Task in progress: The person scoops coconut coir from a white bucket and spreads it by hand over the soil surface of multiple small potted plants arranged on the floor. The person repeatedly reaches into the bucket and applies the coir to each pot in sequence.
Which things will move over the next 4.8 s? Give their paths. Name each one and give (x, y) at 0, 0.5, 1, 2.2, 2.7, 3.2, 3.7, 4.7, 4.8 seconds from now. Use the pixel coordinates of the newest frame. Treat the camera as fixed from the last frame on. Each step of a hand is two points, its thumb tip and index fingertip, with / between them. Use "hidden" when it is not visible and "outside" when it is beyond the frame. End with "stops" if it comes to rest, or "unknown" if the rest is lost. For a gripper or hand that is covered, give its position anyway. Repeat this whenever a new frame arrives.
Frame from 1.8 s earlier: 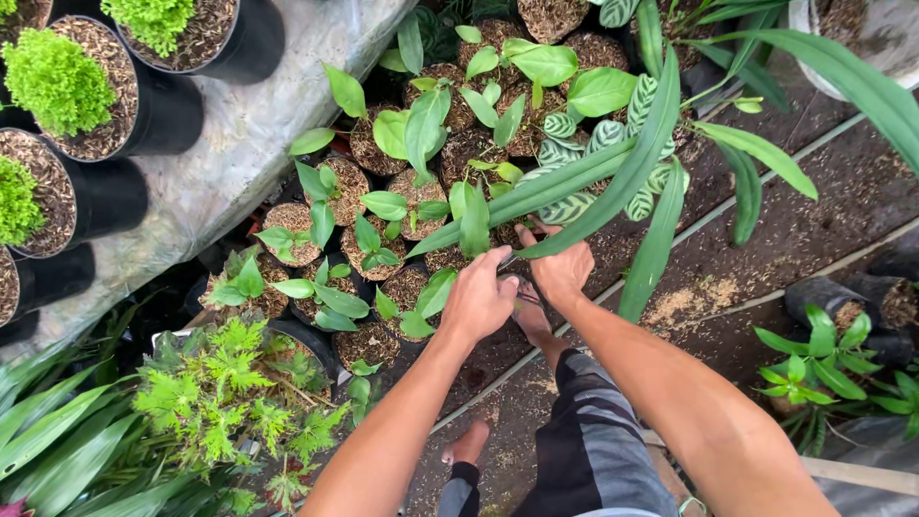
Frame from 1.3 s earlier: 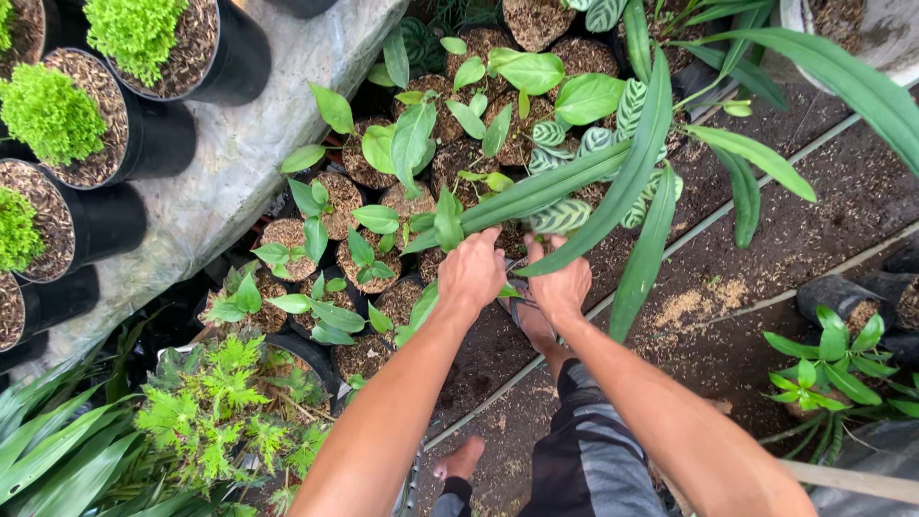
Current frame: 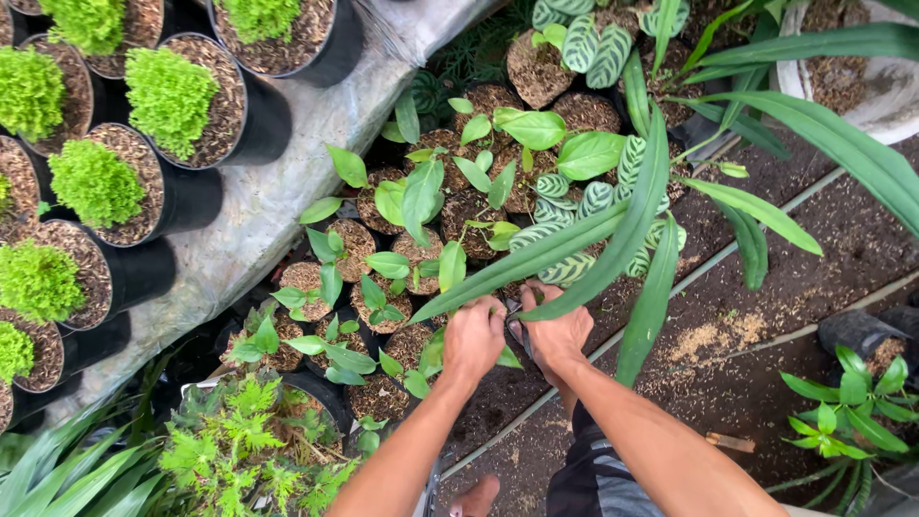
left hand: (496, 315)/(498, 310) (509, 326)/(510, 323) (537, 376)/(541, 359) (354, 400)/(334, 386) (378, 391)/(353, 362) (364, 403)/(352, 385) (365, 403)/(355, 385) (388, 395)/(382, 380) (388, 385)/(385, 369)
right hand: (525, 290)/(529, 286) (525, 327)/(524, 323) (569, 357)/(558, 350) (294, 343)/(286, 315) (327, 387)/(319, 369) (311, 377)/(304, 370) (319, 364)/(320, 362) (719, 368)/(724, 340) (760, 336)/(777, 319)

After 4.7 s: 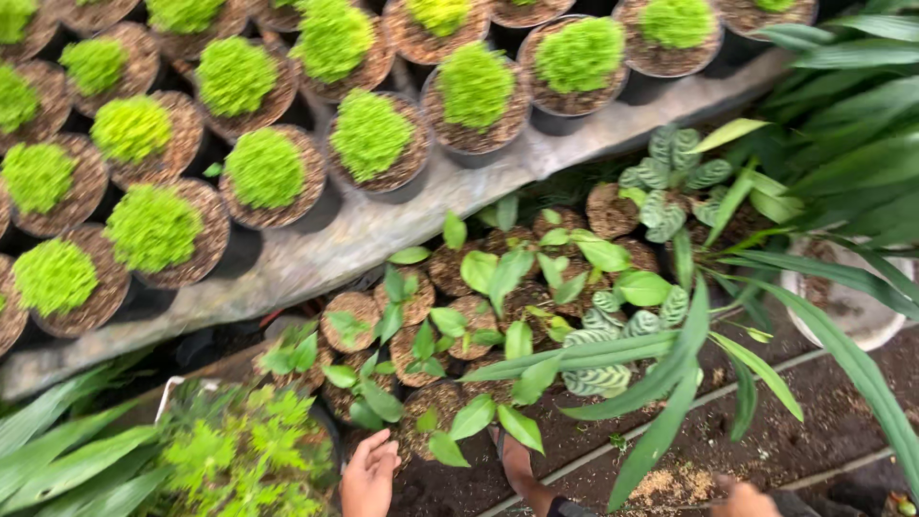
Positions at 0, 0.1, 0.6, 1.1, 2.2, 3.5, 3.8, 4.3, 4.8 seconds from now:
white bucket of coconut coir: hidden hidden (883, 270) outside outside outside outside outside outside
left hand: (390, 450)/(385, 432) (396, 439)/(392, 421) (418, 405)/(415, 397) (437, 394)/(434, 391) outside/(427, 475) outside outside/(343, 515) outside/(339, 516) outside/(336, 512)
right hand: (706, 485)/(710, 461) (742, 463)/(753, 451) (854, 318)/(819, 312) (874, 348)/(853, 344) (623, 497)/(619, 475) (491, 475)/(462, 451) (473, 465)/(469, 456) (479, 465)/(462, 451) (442, 483)/(438, 469)

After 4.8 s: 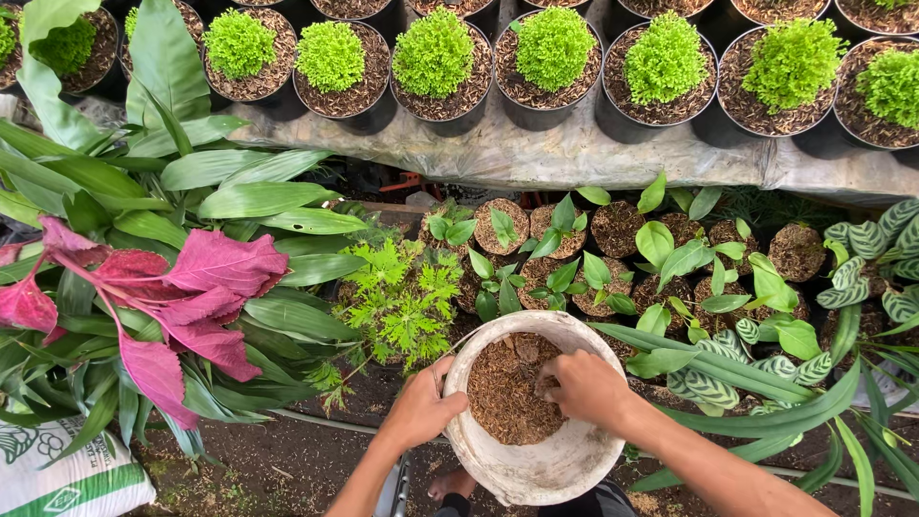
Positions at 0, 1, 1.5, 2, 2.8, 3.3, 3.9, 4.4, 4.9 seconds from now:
white bucket of coconut coir: (534, 408) (535, 400) (536, 388) (540, 390) (539, 383) (541, 386) (541, 381) (542, 383) (553, 393)
right hand: (554, 397)/(551, 385) (547, 249)/(545, 245) (520, 217)/(514, 201) (513, 220)/(499, 204) (523, 217)/(516, 204) (500, 208)/(497, 201) (549, 217)/(529, 201) (564, 393)/(566, 374) (526, 424)/(525, 385)

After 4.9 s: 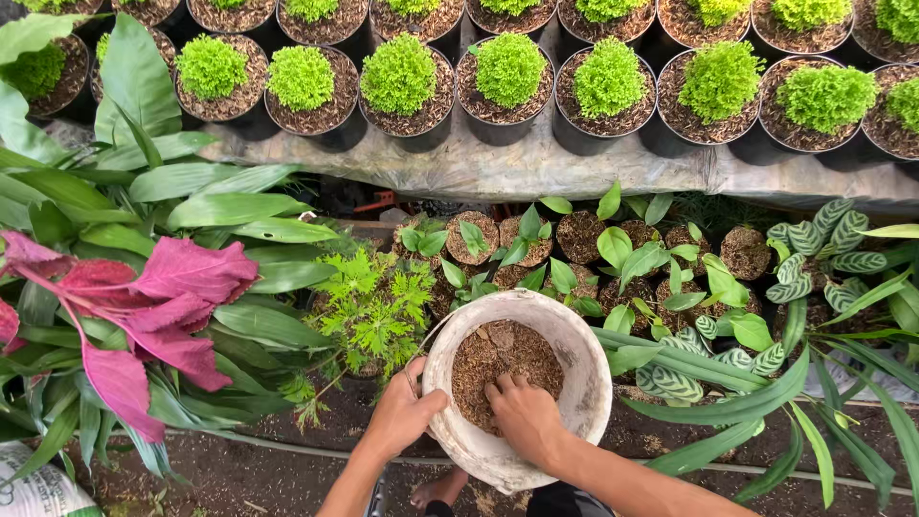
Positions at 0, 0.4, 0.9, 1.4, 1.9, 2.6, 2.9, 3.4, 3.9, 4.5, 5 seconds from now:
white bucket of coconut coir: (517, 389) (511, 389) (500, 389) (493, 399) (490, 406) (485, 393) (485, 391) (491, 395) (489, 401) (501, 404) (506, 406)
left hand: (443, 395)/(451, 367) (437, 400)/(443, 369) (427, 394)/(436, 366) (419, 402)/(428, 370) (417, 413)/(427, 378) (416, 408)/(418, 374) (416, 409)/(420, 375) (420, 409)/(415, 372) (420, 407)/(423, 371) (430, 406)/(439, 377) (435, 407)/(444, 376)
right hand: (495, 424)/(494, 386) (509, 422)/(502, 405) (490, 402)/(495, 396) (493, 408)/(485, 391) (495, 343)/(491, 347) (455, 241)/(461, 230) (459, 245)/(452, 231) (485, 261)/(457, 243) (517, 352)/(518, 351) (516, 410)/(524, 385) (526, 440)/(533, 401)

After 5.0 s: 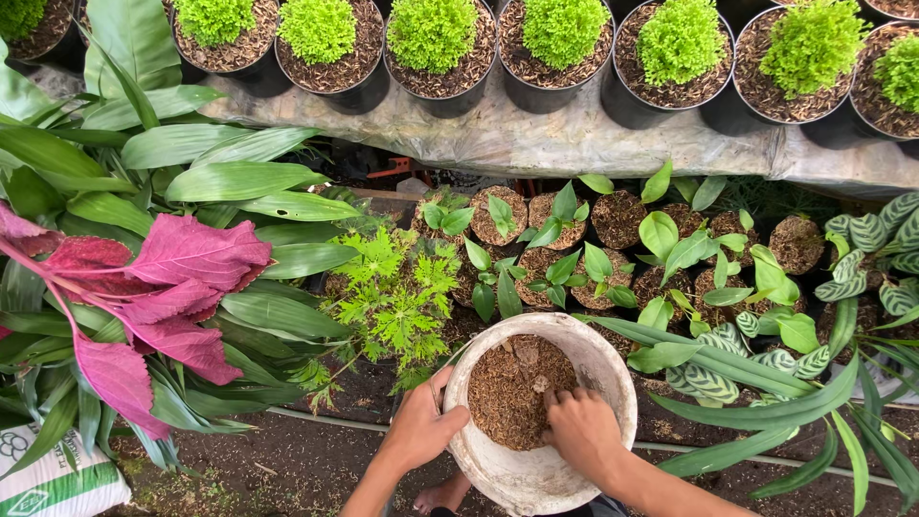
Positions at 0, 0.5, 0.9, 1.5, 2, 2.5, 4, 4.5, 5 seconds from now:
white bucket of coconut coir: (540, 412) (537, 407) (537, 406) (543, 411) (539, 407) (545, 405) (569, 398) (570, 401) (563, 395)
left hand: (462, 411)/(470, 375) (460, 409)/(466, 373) (459, 408)/(466, 371) (467, 415)/(469, 377) (466, 413)/(463, 373) (471, 415)/(475, 377) (486, 398)/(487, 353) stops
right hand: (550, 438)/(557, 397) (570, 427)/(561, 406) (548, 405)/(539, 397) (543, 413)/(539, 399) (552, 418)/(546, 407) (607, 342)/(592, 330) (587, 229)/(593, 224) (581, 231)/(585, 225) (629, 248)/(614, 235)

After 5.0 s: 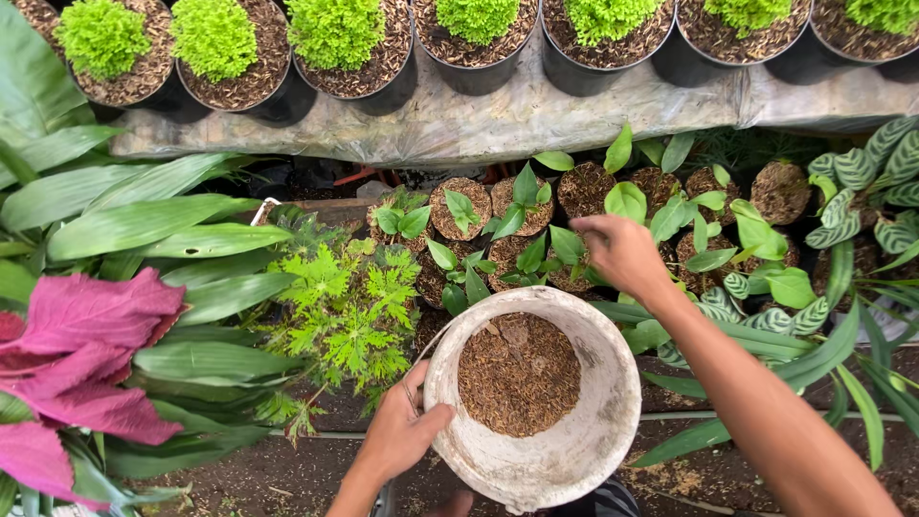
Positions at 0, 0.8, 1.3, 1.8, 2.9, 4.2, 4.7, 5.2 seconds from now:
right hand: (588, 232)/(572, 220) (513, 436)/(527, 403) (521, 421)/(531, 414) (522, 416)/(520, 404) (556, 279)/(552, 276) (507, 217)/(505, 212) (519, 228)/(521, 224) (560, 240)/(558, 229)

